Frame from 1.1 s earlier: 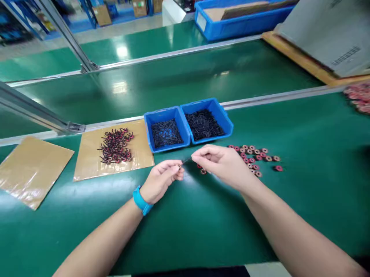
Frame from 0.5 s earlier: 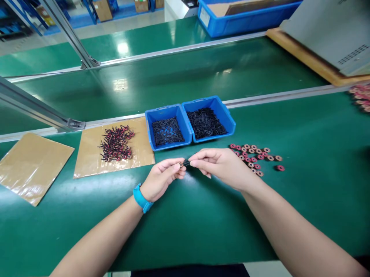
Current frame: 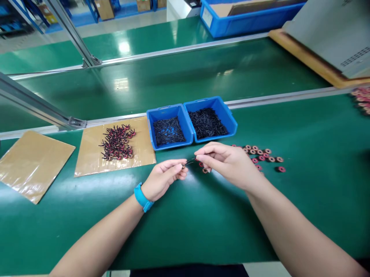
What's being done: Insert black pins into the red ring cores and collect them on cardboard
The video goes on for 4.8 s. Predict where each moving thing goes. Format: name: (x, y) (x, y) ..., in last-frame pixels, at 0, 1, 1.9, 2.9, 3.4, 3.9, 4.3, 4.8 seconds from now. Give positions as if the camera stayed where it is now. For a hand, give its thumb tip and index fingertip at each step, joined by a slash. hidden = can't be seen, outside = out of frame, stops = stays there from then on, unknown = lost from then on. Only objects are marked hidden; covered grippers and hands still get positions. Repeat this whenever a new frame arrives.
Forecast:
black pin: (190, 162) (189, 164) (189, 163) (190, 165) (190, 164) (191, 165) (191, 167) (194, 168)
right hand: (197, 157)/(197, 157) (196, 160)/(195, 161) (198, 156)/(193, 155) (200, 161)/(196, 161) (198, 164)/(198, 154) (198, 164)/(194, 154) (198, 166)/(188, 153) (201, 162)/(194, 143)

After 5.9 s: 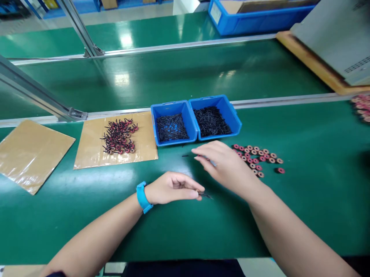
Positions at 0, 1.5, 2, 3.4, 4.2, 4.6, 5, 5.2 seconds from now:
red ring core with wire leads: (199, 194) (177, 161) (158, 170) hidden hidden hidden hidden hidden
red ring core with wire leads: (207, 168) (207, 168) (207, 168) (207, 168) (188, 166) (180, 162) stops
black pin: (205, 195) (181, 160) (155, 168) hidden hidden hidden hidden hidden
black pin: hidden hidden hidden hidden (181, 119) (192, 156) stops
left hand: (202, 196)/(204, 192) (183, 169)/(175, 162) (162, 176)/(158, 168) (118, 164)/(115, 156) (193, 172)/(192, 164) (181, 165)/(182, 159) (183, 168)/(182, 161) (183, 168)/(183, 162)
right hand: (198, 158)/(190, 154) (185, 160)/(183, 150) (176, 159)/(171, 151) (173, 127)/(168, 128) (184, 121)/(181, 120) (193, 159)/(195, 155) (199, 154)/(194, 154) (199, 155)/(194, 155)

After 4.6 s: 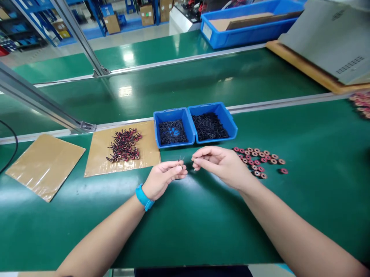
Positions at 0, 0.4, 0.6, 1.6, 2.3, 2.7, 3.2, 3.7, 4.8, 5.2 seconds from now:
black pin: (193, 159) (194, 157) (194, 158) (191, 162) (189, 164) (188, 167) (189, 166) (189, 166) (188, 167) (189, 171)
right hand: (194, 162)/(195, 159) (199, 158)/(195, 158) (199, 158)/(194, 158) (195, 159)/(195, 158) (194, 163)/(191, 162) (195, 164)/(186, 157) (195, 160)/(194, 160) (195, 164)/(186, 162) (195, 163)/(192, 164) (192, 168)/(191, 170)

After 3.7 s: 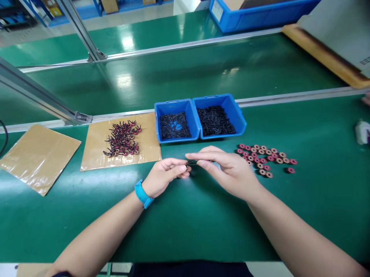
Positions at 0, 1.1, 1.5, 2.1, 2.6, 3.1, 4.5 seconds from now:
red ring core with wire leads: (187, 165) (186, 166) (187, 168) (185, 169) (127, 162) hidden hidden
red ring core with wire leads: hidden hidden hidden (203, 158) (203, 158) (203, 158) (190, 162)
black pin: hidden hidden hidden hidden hidden (172, 121) (199, 153)
left hand: (187, 168)/(187, 164) (186, 169)/(184, 164) (188, 172)/(184, 166) (189, 176)/(186, 165) (137, 161)/(129, 160) (164, 162)/(157, 160) (191, 166)/(193, 157)
right hand: (199, 162)/(189, 160) (198, 161)/(195, 161) (195, 165)/(194, 168) (203, 151)/(198, 150) (176, 132)/(176, 129) (177, 120)/(173, 123) (202, 153)/(200, 149)

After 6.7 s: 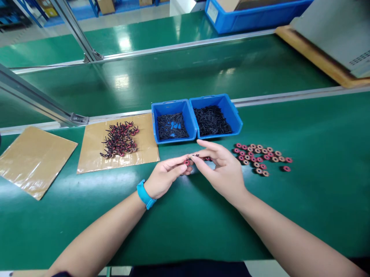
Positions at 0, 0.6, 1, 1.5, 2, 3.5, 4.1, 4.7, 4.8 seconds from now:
red ring core with wire leads: (188, 162) (188, 162) (187, 163) (187, 163) (187, 163) (189, 165) (188, 166) (171, 167) (156, 165)
black pin: (193, 156) (198, 153) (196, 153) (191, 157) (191, 159) (193, 162) (183, 163) (173, 164) (157, 162)
left hand: (190, 168)/(192, 157) (187, 167)/(187, 159) (188, 168)/(187, 159) (189, 168)/(187, 159) (189, 169)/(187, 160) (191, 172)/(189, 163) (191, 172)/(190, 164) (176, 176)/(171, 168) (159, 170)/(156, 163)
right hand: (194, 158)/(195, 141) (201, 153)/(199, 152) (201, 154)/(197, 151) (196, 157)/(195, 153) (192, 161)/(196, 149) (197, 160)/(195, 158) (195, 165)/(184, 154) (180, 134)/(175, 128) (176, 134)/(175, 129)

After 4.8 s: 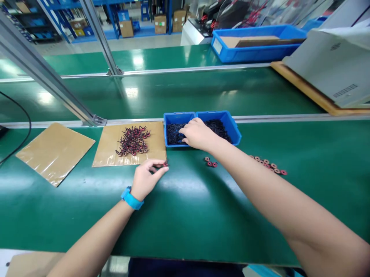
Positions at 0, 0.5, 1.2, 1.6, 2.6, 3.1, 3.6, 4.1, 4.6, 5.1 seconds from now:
red ring core with wire leads: (165, 164) (135, 158) hidden hidden hidden hidden hidden hidden hidden hidden
red ring core with wire leads: (207, 159) (207, 159) (207, 157) (187, 162) (191, 164) stops
black pin: hidden hidden hidden (194, 122) (198, 157) (196, 160) (196, 166) (196, 169) (196, 170) (195, 165)
black pin: hidden hidden hidden hidden hidden hidden (202, 153) (198, 158) (196, 160) (194, 159)
left hand: (168, 168)/(165, 163) (144, 157)/(137, 160) (209, 160)/(207, 153) (190, 166)/(189, 159) (190, 166)/(191, 163) stops
right hand: (184, 140)/(183, 135) (184, 135)/(181, 135) (185, 128)/(183, 128) (195, 121)/(195, 121) (202, 153)/(203, 152) (198, 155)/(198, 155) (204, 153)/(204, 152) (201, 153)/(201, 154) (198, 158)/(195, 158) (204, 153)/(204, 154)

